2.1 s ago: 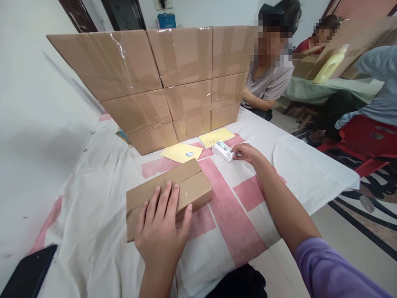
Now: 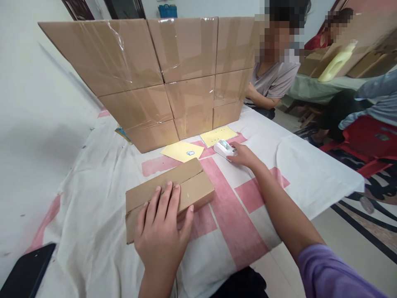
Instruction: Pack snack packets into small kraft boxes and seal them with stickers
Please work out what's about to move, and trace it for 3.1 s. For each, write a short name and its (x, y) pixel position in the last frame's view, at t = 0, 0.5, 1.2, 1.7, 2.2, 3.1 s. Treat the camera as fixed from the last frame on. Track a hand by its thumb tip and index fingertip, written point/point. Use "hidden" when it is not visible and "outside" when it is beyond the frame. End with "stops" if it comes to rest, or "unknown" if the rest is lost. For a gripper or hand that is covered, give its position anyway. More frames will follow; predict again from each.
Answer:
white sticker dispenser with black base: (225, 150) (229, 143) (230, 147) (233, 142) (230, 144) (226, 154)
small round sticker: hidden (223, 139) (221, 146) (236, 156) (208, 153) (180, 150)
left hand: (187, 206)/(179, 183) (247, 169)/(240, 165) (222, 144)/(224, 148) (241, 153)/(243, 162) (188, 134)/(183, 137) unknown
right hand: (229, 159)/(231, 147) (239, 144)/(236, 148) (239, 149)/(232, 147) (241, 144)/(238, 146) (239, 145)/(233, 145) (230, 160)/(229, 150)

